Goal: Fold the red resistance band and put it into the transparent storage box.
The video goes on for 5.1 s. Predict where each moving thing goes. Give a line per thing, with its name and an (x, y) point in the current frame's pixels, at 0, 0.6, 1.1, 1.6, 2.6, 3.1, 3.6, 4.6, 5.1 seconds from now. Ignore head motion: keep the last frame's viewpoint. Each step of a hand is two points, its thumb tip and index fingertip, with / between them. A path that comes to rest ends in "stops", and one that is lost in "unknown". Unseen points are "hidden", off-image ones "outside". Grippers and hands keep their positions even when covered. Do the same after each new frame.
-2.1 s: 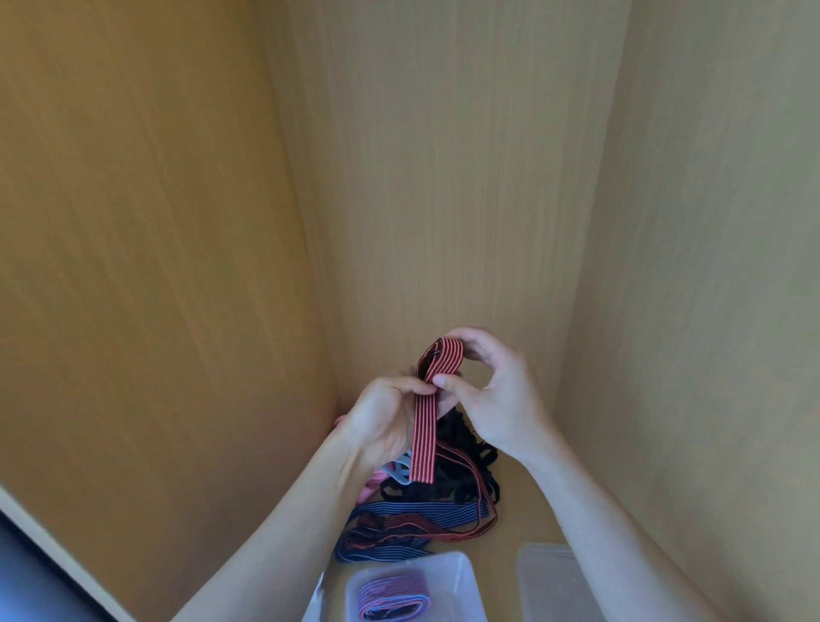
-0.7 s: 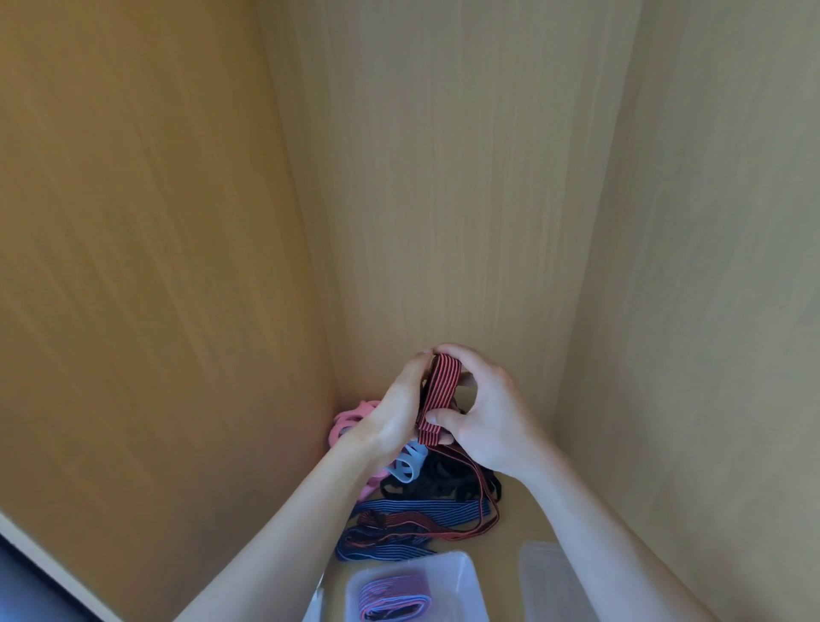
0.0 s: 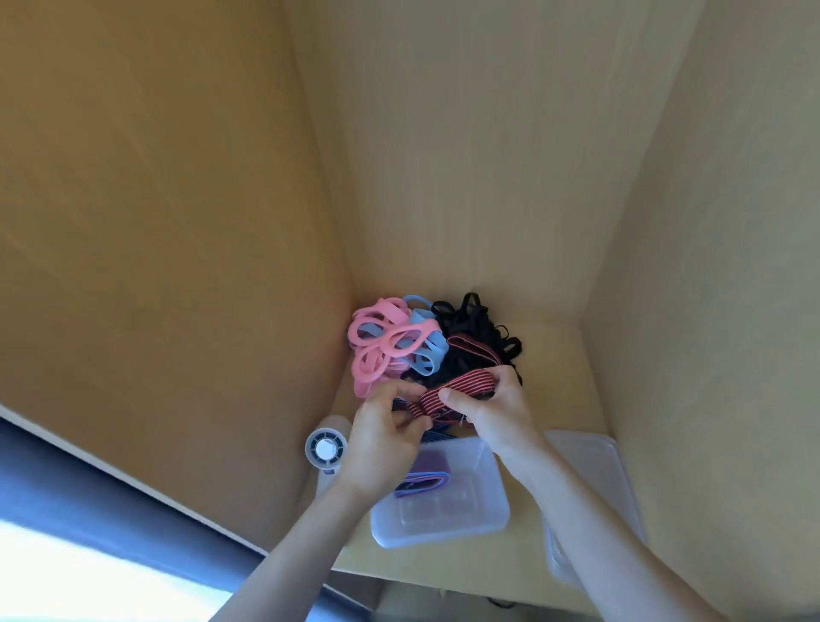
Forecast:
red striped resistance band: (455, 391) (410, 477) (414, 491) (414, 498) (414, 488) stops
red striped resistance band: (474, 348) (474, 348) (474, 348) (474, 348) (474, 348) (474, 348) (474, 348) (474, 348) (486, 382)
left hand: (419, 421)/(422, 398) (383, 487)/(385, 472) (388, 500)/(387, 484) (392, 503)/(390, 484) (392, 488)/(404, 443) (391, 487)/(401, 441) (387, 480)/(405, 436) (386, 478)/(400, 440) (350, 481)/(367, 457)
right hand: (439, 397)/(471, 381) (438, 459)/(432, 479) (440, 472)/(447, 476) (443, 482)/(448, 485) (436, 478)/(443, 457) (440, 490)/(435, 411) (431, 477)/(431, 427) (453, 410)/(450, 401) (430, 415)/(432, 395)

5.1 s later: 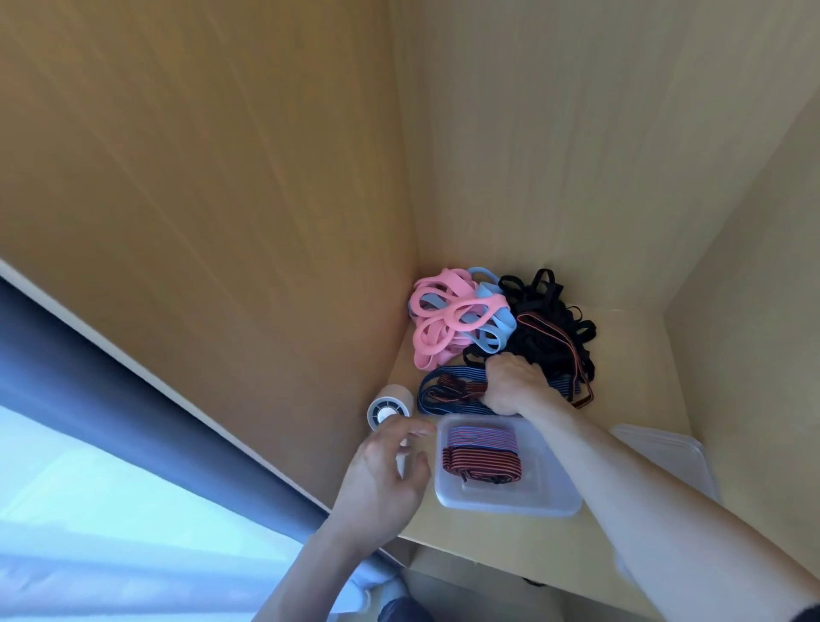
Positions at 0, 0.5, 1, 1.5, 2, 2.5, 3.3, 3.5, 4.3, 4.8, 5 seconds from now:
red striped resistance band: (561, 365) (549, 347) (535, 337) (550, 357) (606, 350) (604, 349) (613, 316) (589, 287) (615, 229) (579, 249) (552, 258)
left hand: (416, 453)/(434, 431) (434, 422)/(455, 406) (494, 297)/(510, 321) (503, 265)/(522, 248) (471, 162)/(494, 143) (484, 134)/(491, 119) (587, 148)/(611, 155) (594, 150)/(601, 135) (629, 178)/(649, 177) (600, 200)/(625, 202) (594, 181)/(628, 181)
right hand: (491, 393)/(493, 373) (503, 361)/(496, 354) (518, 340)/(516, 305) (608, 297)/(613, 249) (752, 174)/(809, 94) (735, 133)/(766, 68) (602, 224)/(621, 160) (608, 204)/(629, 163) (680, 80)/(652, 102) (646, 110)/(638, 102) (639, 84)/(644, 93)

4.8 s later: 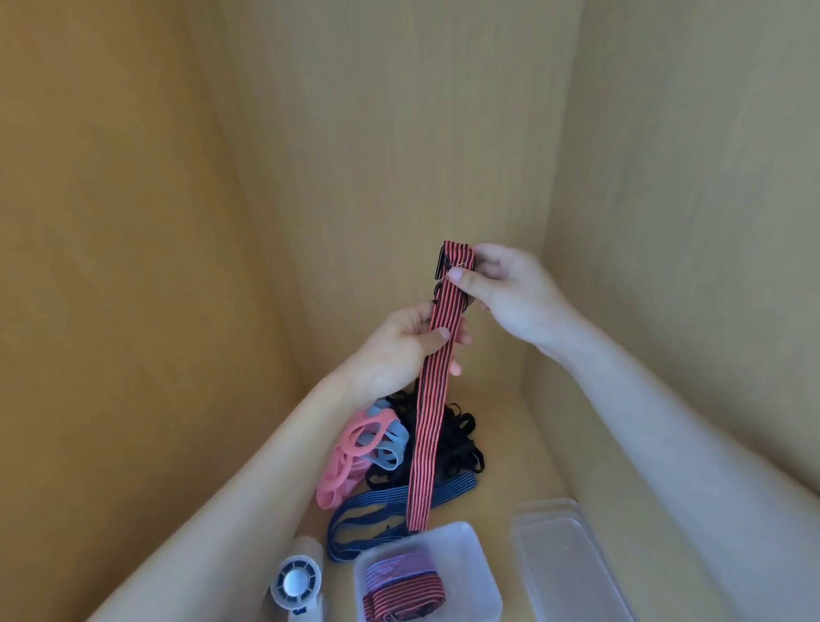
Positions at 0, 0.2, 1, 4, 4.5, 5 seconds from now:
red striped resistance band: (436, 372) (418, 385) (383, 346) (419, 351) (382, 371) (410, 368)
left hand: (441, 330)/(458, 329) (433, 320)/(454, 319) (422, 264)/(433, 300) (346, 215)/(429, 240) (357, 217)/(446, 284) (428, 286)/(442, 312)
right hand: (451, 272)/(445, 266) (441, 260)/(446, 263) (433, 223)/(434, 241) unknown

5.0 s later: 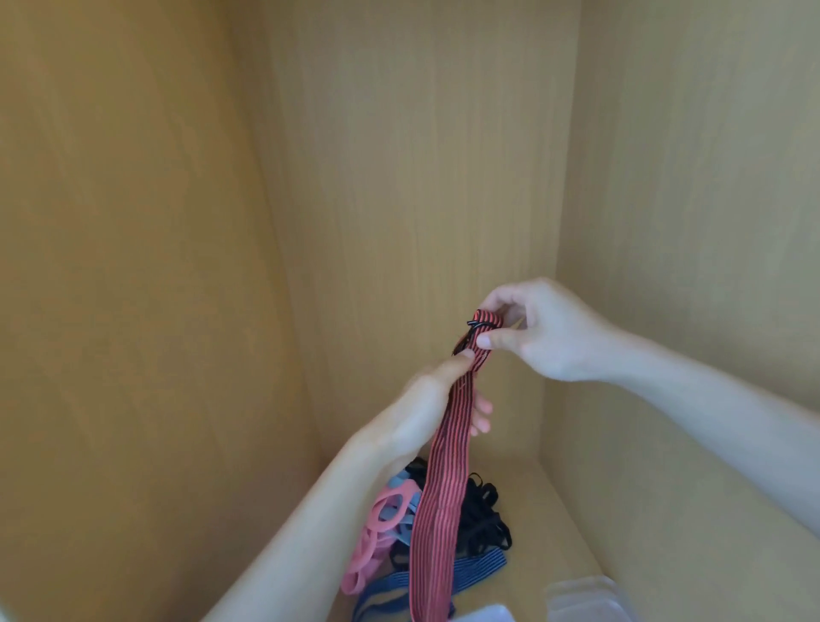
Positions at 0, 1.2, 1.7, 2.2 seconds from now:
red striped resistance band: (455, 430) (467, 423) (472, 422) (467, 414)
left hand: (469, 350)/(478, 375) (485, 339)/(492, 368) (482, 351)/(488, 349) (485, 344)/(494, 369)

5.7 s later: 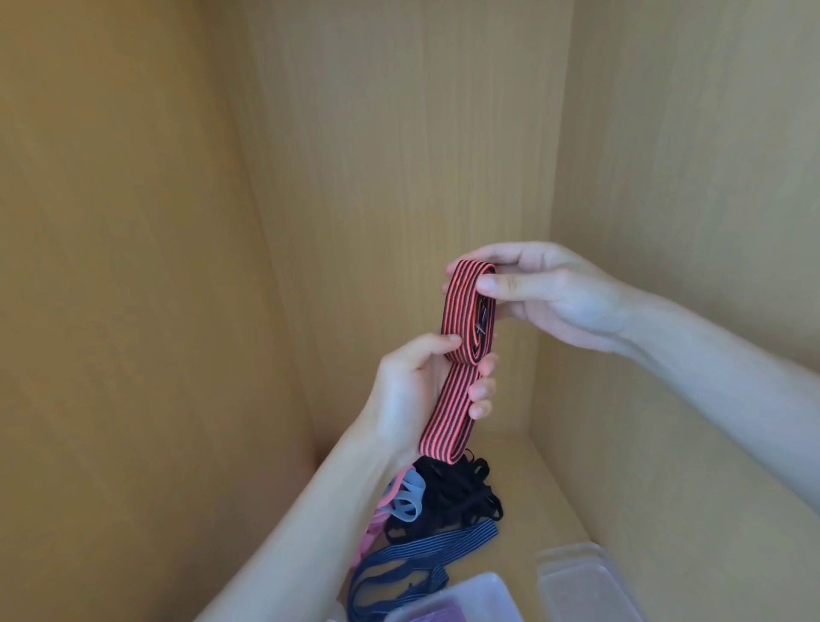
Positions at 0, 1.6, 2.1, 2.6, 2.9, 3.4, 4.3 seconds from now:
red striped resistance band: (465, 349) hidden (453, 475) (453, 597) outside outside outside

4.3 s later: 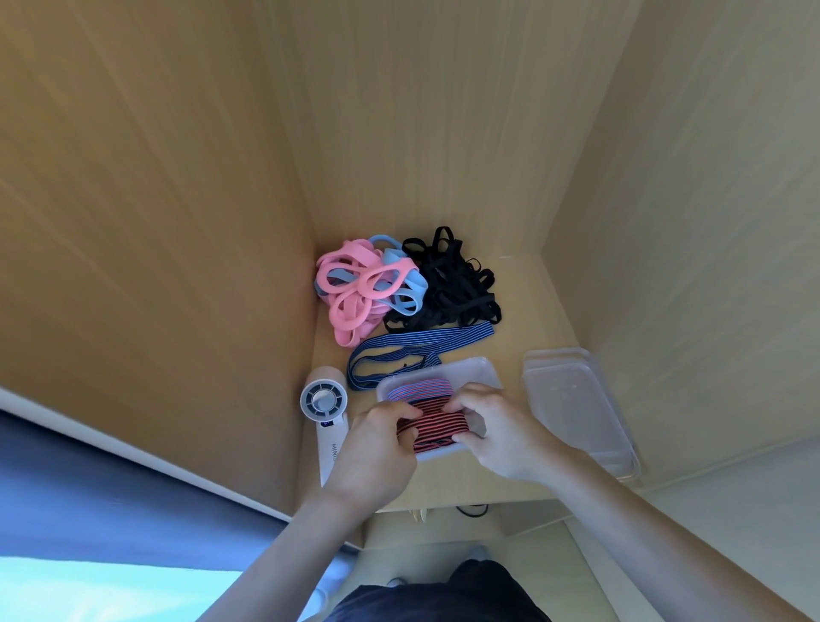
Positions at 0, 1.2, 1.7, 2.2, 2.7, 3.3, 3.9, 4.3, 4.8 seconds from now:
red striped resistance band: (436, 431) (428, 433) (431, 432) (420, 433) (422, 424) (424, 428) (449, 420) (457, 415) (450, 420)
left hand: (405, 426)/(420, 409) (404, 428)/(418, 411) (403, 423)/(414, 407) (398, 418)/(417, 406) (414, 450)/(422, 409) (395, 420)/(423, 404) (420, 442)/(415, 400) (393, 430)/(415, 401) (420, 422)/(420, 388)
right hand: (450, 433)/(442, 415) (431, 439)/(418, 415) (430, 436)/(416, 413) (419, 436)/(413, 421) (433, 435)/(426, 418) (415, 444)/(410, 415) (439, 432)/(428, 412) (453, 422)/(439, 401) (444, 429)/(428, 410)

